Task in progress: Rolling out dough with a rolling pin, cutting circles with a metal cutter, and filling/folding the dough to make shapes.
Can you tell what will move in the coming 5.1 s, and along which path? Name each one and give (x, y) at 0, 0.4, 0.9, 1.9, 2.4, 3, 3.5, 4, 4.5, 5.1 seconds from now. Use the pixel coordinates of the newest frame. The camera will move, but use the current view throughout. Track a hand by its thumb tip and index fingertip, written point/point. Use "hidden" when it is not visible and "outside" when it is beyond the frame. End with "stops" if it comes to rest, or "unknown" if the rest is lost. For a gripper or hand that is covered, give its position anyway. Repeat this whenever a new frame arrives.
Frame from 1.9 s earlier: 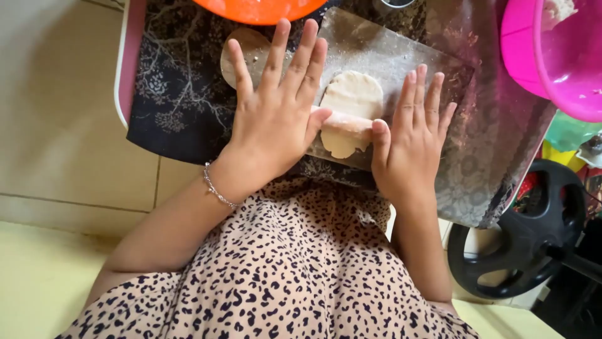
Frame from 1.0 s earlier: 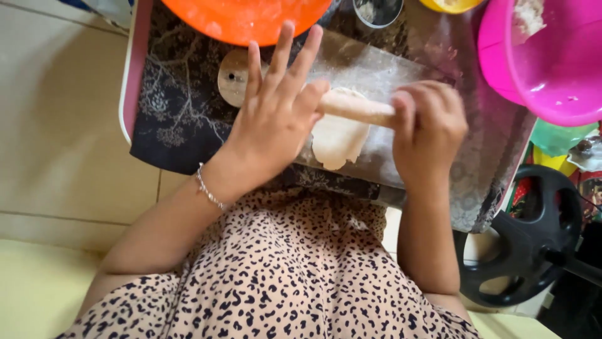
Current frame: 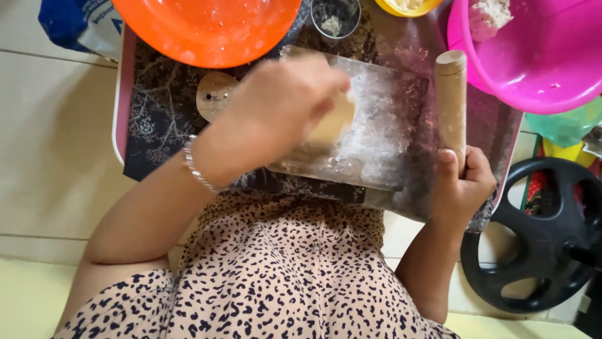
wooden rolling pin: (451, 116) (447, 112) (441, 109) (305, 97) (308, 106) (307, 110) (308, 113) (308, 115) (308, 113) (306, 124)
flattened piece of dough: (331, 121) (341, 67) (298, 89) (299, 100) (302, 103) (301, 102) (301, 104) (303, 104) (303, 101) (303, 107)
left hand: (330, 97)/(335, 88) (333, 52)/(331, 4) (287, 108)/(282, 95) (282, 54)/(254, 9) (275, 63)/(238, 6) (277, 72)/(243, 22) (280, 78)/(247, 29) (283, 80)/(252, 32) (283, 82)/(251, 32) (287, 111)/(260, 54)
right hand: (446, 150)/(447, 154) (442, 147)/(441, 152) (435, 145)/(434, 149) (316, 107)/(329, 88) (334, 66)/(364, 34) (332, 83)/(353, 48) (332, 88)/(350, 54) (332, 93)/(352, 55) (334, 94)/(353, 55) (328, 127)/(350, 84)

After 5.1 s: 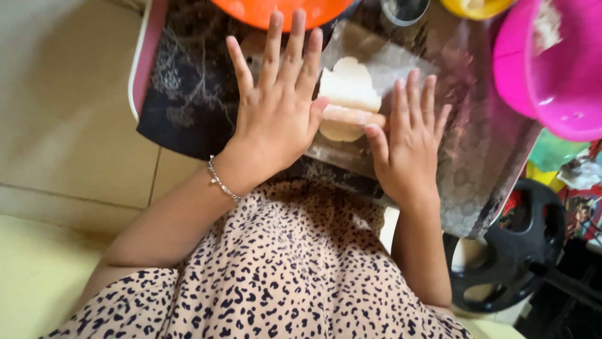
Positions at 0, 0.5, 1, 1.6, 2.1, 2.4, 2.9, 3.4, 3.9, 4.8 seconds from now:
wooden rolling pin: (346, 116) (347, 121) (349, 127) (339, 149) (421, 166) (465, 143) (349, 99) (348, 94) (350, 95) (351, 115)
flattened piece of dough: (348, 97) (349, 100) (350, 103) (349, 106) (346, 96) (352, 91) (348, 85) (349, 84) (350, 84) (356, 92)
left hand: (329, 98)/(318, 29) (348, 121)/(340, 90) (344, 119)/(338, 93) (346, 119)/(337, 94) (325, 115)/(343, 76) (342, 85)/(357, 51) (297, 37)/outside (325, 41)/outside (325, 42)/outside (351, 126)/(348, 87)
right hand: (368, 123)/(399, 81) (373, 139)/(369, 114) (367, 143)/(373, 124) (367, 152)/(370, 148) (441, 182)/(463, 180) (464, 172)/(498, 162) (375, 125)/(374, 90) (386, 60)/(415, 33) (385, 62)/(419, 30) (376, 97)/(413, 59)

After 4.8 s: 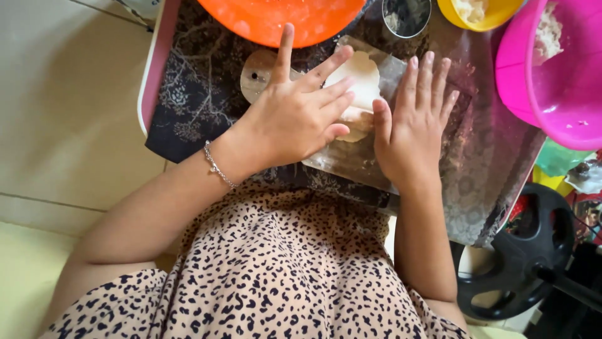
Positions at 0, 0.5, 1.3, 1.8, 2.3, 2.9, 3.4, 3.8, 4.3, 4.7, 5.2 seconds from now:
wooden rolling pin: (354, 117) (350, 117) (443, 169) (391, 94) (377, 102) (360, 109) (351, 95) (338, 104) (341, 107) (340, 111) (337, 122)
flattened piece of dough: (357, 95) (356, 94) (360, 96) (354, 84) (354, 84) (354, 84) (354, 84) (345, 87) (346, 91) stops
left hand: (354, 128)/(350, 90) (359, 138)/(343, 88) (373, 151)/(378, 97) (330, 95)/(332, 100) (326, 93)/(324, 108) (335, 89)/(321, 132) (305, 85)/(298, 85) (292, 100)/(272, 84) (326, 126)/(315, 64) (316, 130)/(312, 73) (311, 149)/(311, 90)
right hand: (378, 99)/(413, 62) (366, 136)/(366, 109) (453, 200)/(473, 177) outside outside (370, 119)/(374, 92) (372, 115)/(399, 103) (356, 127)/(370, 95) (376, 85)/(406, 50) (380, 87)/(408, 57) (377, 111)/(403, 76)

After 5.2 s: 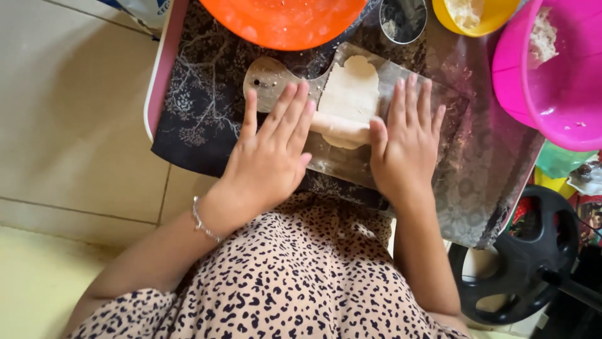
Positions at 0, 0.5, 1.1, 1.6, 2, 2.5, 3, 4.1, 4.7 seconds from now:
wooden rolling pin: (337, 128) (340, 129) (337, 132) (340, 133) (347, 120) (344, 128) (342, 132) (340, 138) (335, 149)
left hand: (311, 154)/(311, 98) (306, 161)/(311, 105) (306, 159)/(307, 108) (305, 167)/(306, 114) (329, 66)/(319, 6) (310, 84)/(316, 18) (328, 90)/(316, 27) (324, 102)/(312, 38) (312, 133)/(309, 73)
right hand: (376, 117)/(401, 82) (373, 124)/(401, 85) (372, 130)/(394, 92) (368, 138)/(401, 100) (382, 103)/(410, 66) (380, 111)/(404, 68) (379, 112)/(404, 74) (374, 125)/(403, 86) (365, 148)/(401, 109)

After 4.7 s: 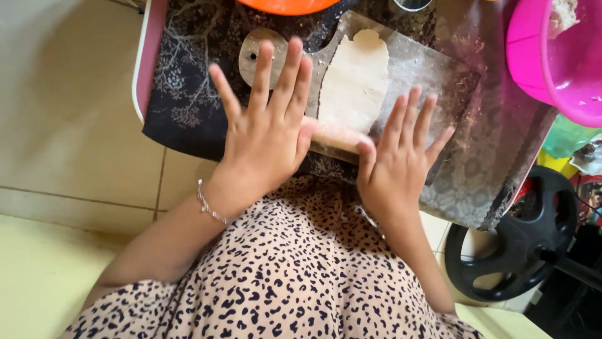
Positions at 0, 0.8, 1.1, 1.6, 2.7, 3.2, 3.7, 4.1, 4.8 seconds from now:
wooden rolling pin: (334, 137) (331, 163) (342, 119) (350, 118) (345, 117) (344, 129) (341, 132) (342, 129) (333, 158)
flattened piece of dough: (354, 87) (352, 95) (352, 95) (354, 96) (352, 91) (352, 95) (351, 95) (351, 95) (360, 102)
left hand: (309, 120)/(306, 55) (305, 172)/(304, 125) (320, 112)/(310, 85) (350, 67)/outside (319, 75)/outside (333, 94)/(326, 20) (337, 109)/(323, 39) (336, 106)/(324, 36) (326, 115)/(326, 59)
right hand: (366, 136)/(404, 94) (349, 180)/(380, 139) (368, 139)/(384, 118) (387, 88)/(409, 64) (379, 96)/(408, 57) (378, 108)/(408, 69) (373, 123)/(413, 82) (373, 118)/(409, 75) (358, 168)/(369, 150)

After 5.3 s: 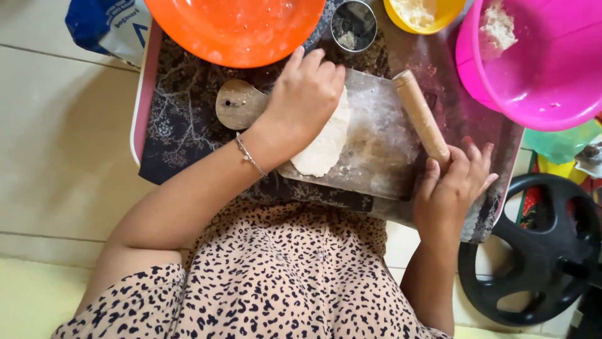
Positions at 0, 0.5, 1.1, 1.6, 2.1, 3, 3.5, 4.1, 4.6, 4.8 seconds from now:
wooden rolling pin: (425, 124) (443, 127) (480, 130) (421, 113) (347, 128) (346, 128) (345, 142) (347, 137) (352, 119) (355, 109)
flattened piece of dough: (327, 134) (325, 140) (449, 142) (358, 122) (349, 116) (348, 120) (350, 116) (351, 112) (352, 118) (351, 118)
left hand: (331, 83)/(333, 70) (331, 91)/(330, 93) (460, 96)/(454, 105) (310, 117)/(311, 118) (321, 77)/(323, 41) (328, 86)/(316, 31) (327, 121)/(311, 63) (329, 112)/(314, 55) (331, 88)/(316, 31) (334, 68)/(320, 11)
right hand: (432, 164)/(444, 149) (446, 169)/(459, 151) (472, 173)/(486, 158) (434, 150)/(449, 133) (371, 147)/(378, 124) (377, 119)/(396, 87) (368, 149)/(393, 111) (372, 144)/(399, 105) (388, 106)/(412, 72) (390, 84)/(408, 54)

